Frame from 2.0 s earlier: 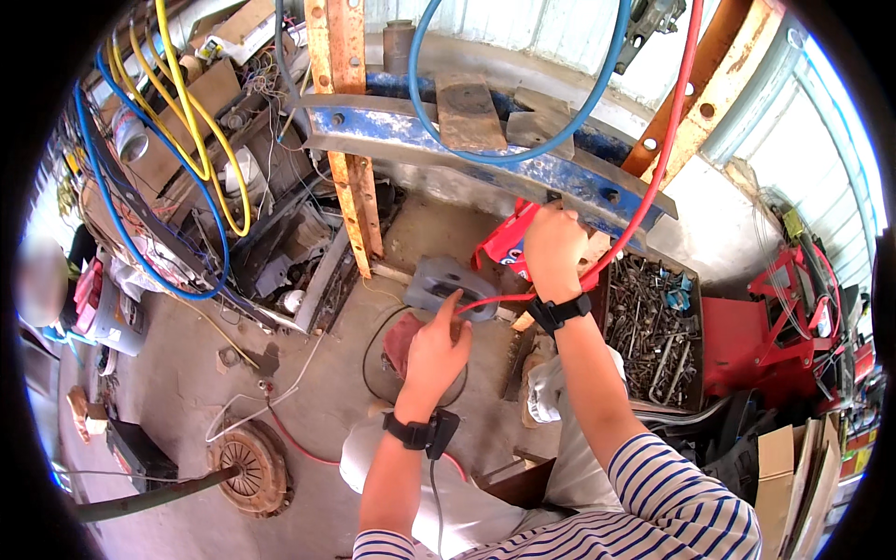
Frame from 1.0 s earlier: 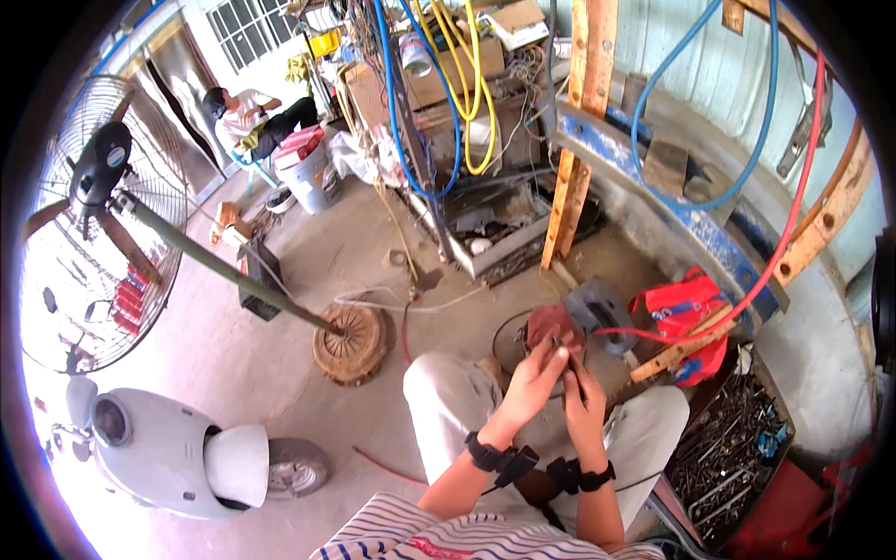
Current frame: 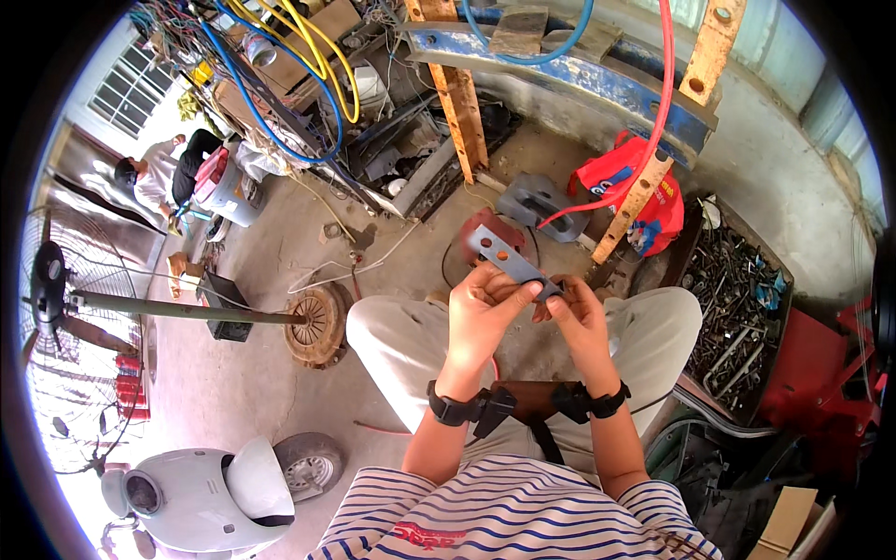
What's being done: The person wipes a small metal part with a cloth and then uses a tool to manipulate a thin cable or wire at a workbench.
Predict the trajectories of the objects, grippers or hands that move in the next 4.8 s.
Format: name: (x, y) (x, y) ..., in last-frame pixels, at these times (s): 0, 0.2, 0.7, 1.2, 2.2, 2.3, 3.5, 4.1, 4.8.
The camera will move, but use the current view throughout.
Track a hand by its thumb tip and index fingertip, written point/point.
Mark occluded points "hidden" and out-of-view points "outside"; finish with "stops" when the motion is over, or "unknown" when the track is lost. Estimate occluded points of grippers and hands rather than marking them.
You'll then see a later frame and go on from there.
short flat metal plate with holes: (512, 263) (488, 241) hidden hidden hidden hidden (520, 316) (518, 328) (512, 320)
left hand: (530, 279)/(525, 272) (505, 249)/(495, 246) (505, 206)/(500, 201) (500, 252)/(497, 252) (503, 292)/(502, 295) (503, 293)/(503, 295) (526, 323)/(521, 323) (525, 335)/(519, 342) (513, 326)/(506, 319)
right hand: (546, 303)/(546, 277) (544, 302)/(565, 268) (506, 313)/(504, 259) (457, 332)/(472, 291) (466, 355)/(479, 322) (467, 351)/(481, 318) (538, 307)/(546, 298) (527, 326)/(524, 331) (528, 304)/(527, 313)

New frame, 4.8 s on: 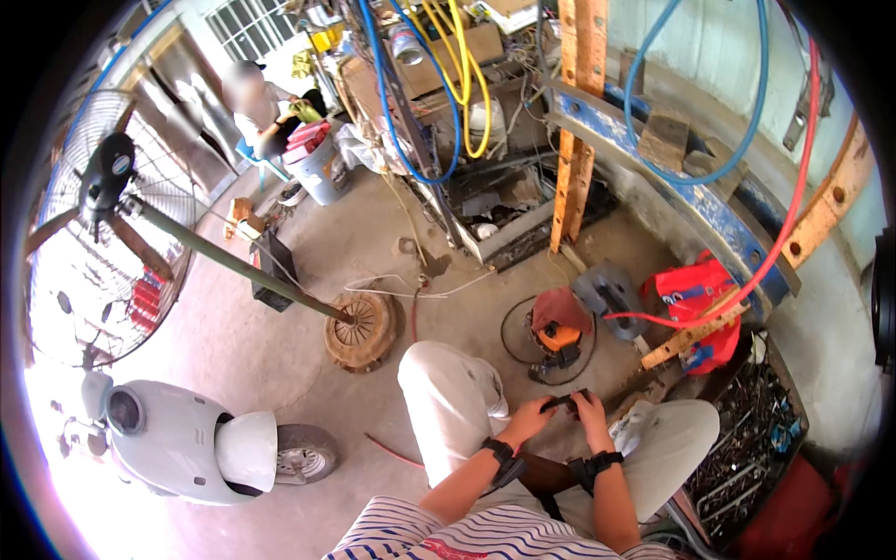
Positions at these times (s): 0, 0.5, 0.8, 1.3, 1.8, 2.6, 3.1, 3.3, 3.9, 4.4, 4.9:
short flat metal plate with holes: (556, 402) (573, 400) (595, 395) (723, 256) (723, 385) hidden hidden hidden hidden hidden hidden
dark red cloth: (559, 309) (559, 309) (559, 309) (559, 309) (559, 309) (559, 309) (560, 309) (561, 308) (576, 372) (554, 378) (622, 360)
left hand: (555, 407)/(551, 398) (566, 416)/(569, 409) (580, 420)/(574, 402) (566, 419)/(563, 406) (536, 425)/(538, 414) (526, 415)/(522, 401) (560, 332)/(555, 311) (560, 325)/(557, 309) (596, 359)/(589, 340) (502, 344)/(513, 327) (496, 308)/(501, 298)
right hand: (575, 392)/(571, 399) (566, 403)/(565, 403) (599, 394)/(592, 395) (722, 270)/(723, 257) (714, 395)/(709, 397) (699, 473)/(715, 472) (692, 488)/(704, 489) (701, 473)/(711, 468) (631, 384)/(643, 354) (595, 367)/(611, 362) (647, 326)/(656, 315)

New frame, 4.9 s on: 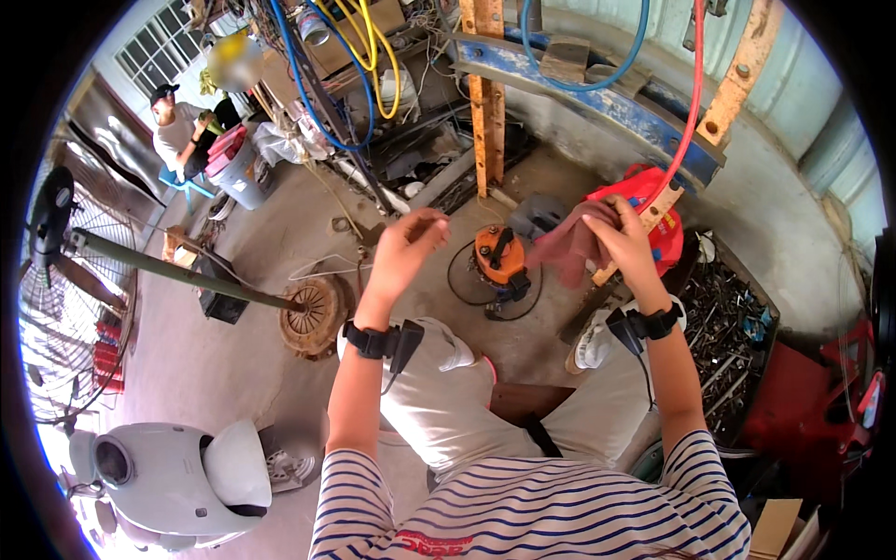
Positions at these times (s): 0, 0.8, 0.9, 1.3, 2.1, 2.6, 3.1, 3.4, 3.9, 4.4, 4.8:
dark red cloth: (571, 242) (519, 235) (509, 236) (521, 261) (540, 271) (505, 230) (521, 345) (523, 313) (540, 337) (516, 343) (504, 347)
left hand: (439, 225)/(442, 217) (465, 239)/(460, 232) (459, 240)/(451, 214) (460, 245)/(454, 224) (475, 281)/(463, 277) (432, 259)/(438, 256) (505, 337)/(515, 336) (513, 335)/(515, 328) (517, 347)/(521, 347) (485, 350)/(489, 352) (487, 353)/(491, 349)
right hand: (588, 216)/(595, 206) (570, 246)/(571, 228) (568, 254)/(566, 237) (575, 262)/(576, 248) (585, 267)/(590, 263) (570, 286)/(573, 279) (529, 351)/(530, 341) (577, 314)/(575, 302) (701, 385)/(701, 384) (648, 368)/(659, 369) (649, 367)/(655, 358)

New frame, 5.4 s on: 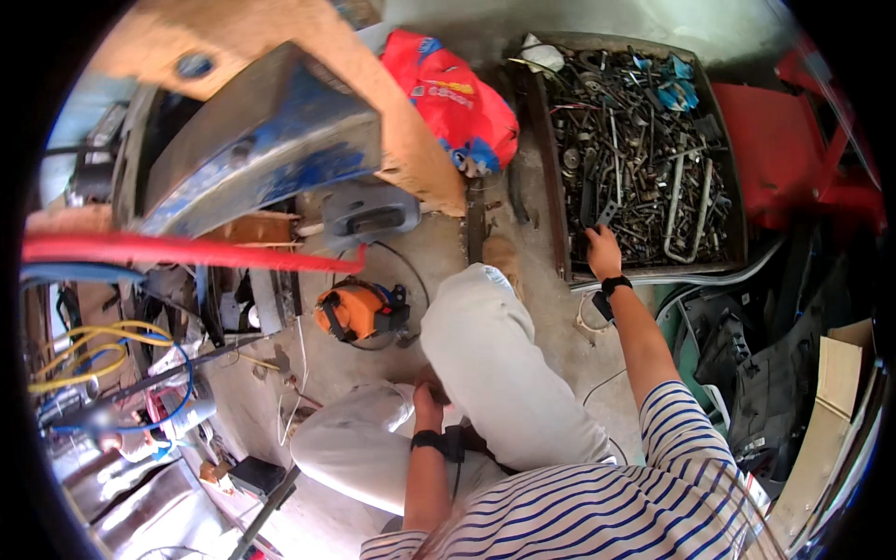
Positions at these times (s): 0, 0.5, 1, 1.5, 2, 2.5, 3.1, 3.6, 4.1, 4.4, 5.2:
dark red cloth: (431, 384) (433, 372) (425, 382) (412, 397) stops
long flat dark metal bar: (588, 207) (622, 230) (460, 298) (266, 121) (243, 146) (235, 154) (278, 149) (226, 164) (249, 164) (291, 148) (213, 176)
left hand: (432, 384)/(434, 375) (429, 377)/(434, 352) (419, 381)/(423, 371) (410, 400)/(403, 391) (412, 399)/(404, 390) (413, 394)/(411, 384) stops
right hand: (594, 242)/(587, 231) (621, 230)/(623, 229) (495, 309)/(491, 317) (252, 160)/(246, 142) (228, 183)/(231, 162) (214, 192)/(215, 176) (255, 187)/(254, 170) (208, 198)/(214, 183) (224, 197)/(226, 182) (261, 185)/(261, 166) (203, 208)/(212, 196)

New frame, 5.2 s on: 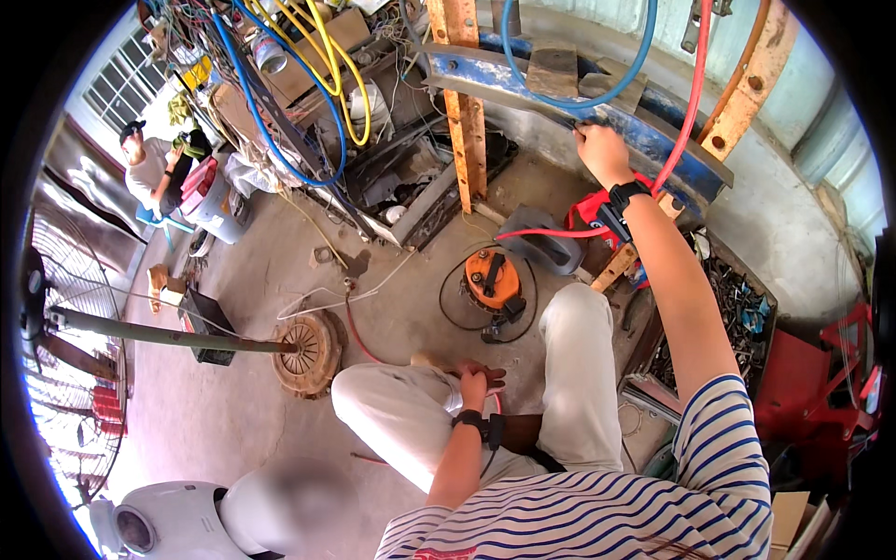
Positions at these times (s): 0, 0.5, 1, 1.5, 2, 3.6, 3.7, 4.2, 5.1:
long flat dark metal bar: (580, 127) (568, 125) (552, 118) (558, 115) (575, 126) (592, 133) (591, 131) (600, 144) (579, 134)
right hand: (577, 133)/(580, 135) (565, 128)/(569, 131) (550, 120)/(552, 121) (554, 115)/(556, 114) (574, 131)/(577, 133) (593, 140)/(586, 135) (591, 138)/(584, 133) (600, 151)/(594, 143) (577, 148)/(578, 148)

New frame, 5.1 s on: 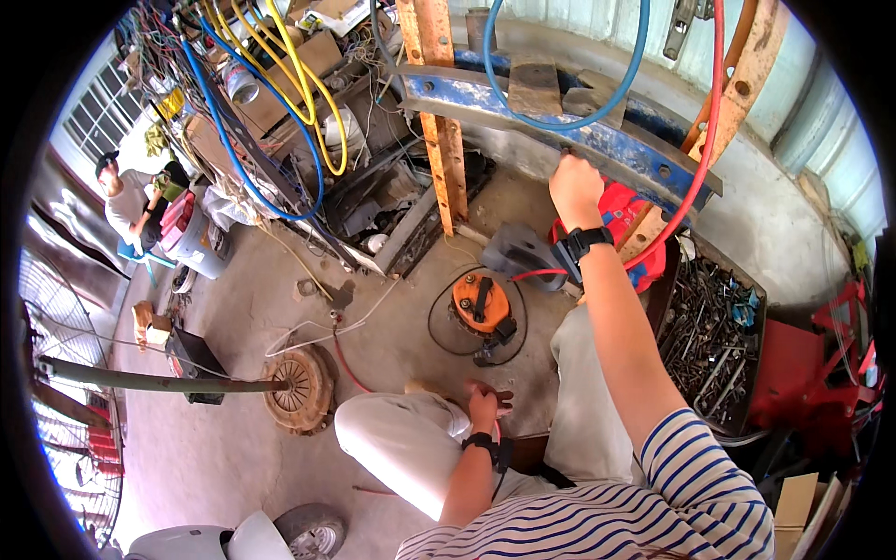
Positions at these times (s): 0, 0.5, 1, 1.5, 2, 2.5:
dark red cloth: (491, 399) (491, 397) (477, 372) (478, 318) (464, 354) (486, 362)
long flat dark metal bar: (566, 154) (569, 154) (544, 240) (465, 333) (507, 344) (483, 392)
left hand: (493, 394)/(494, 387) (491, 394)/(487, 386) (467, 372)/(467, 365) (427, 351)/(437, 336) (452, 365)/(456, 358) (469, 363)/(478, 355)
right hand: (564, 168)/(564, 168) (557, 167)/(561, 153) (560, 237)/(536, 235) (506, 360)/(482, 353) (535, 367)/(524, 360) (511, 401)/(494, 397)

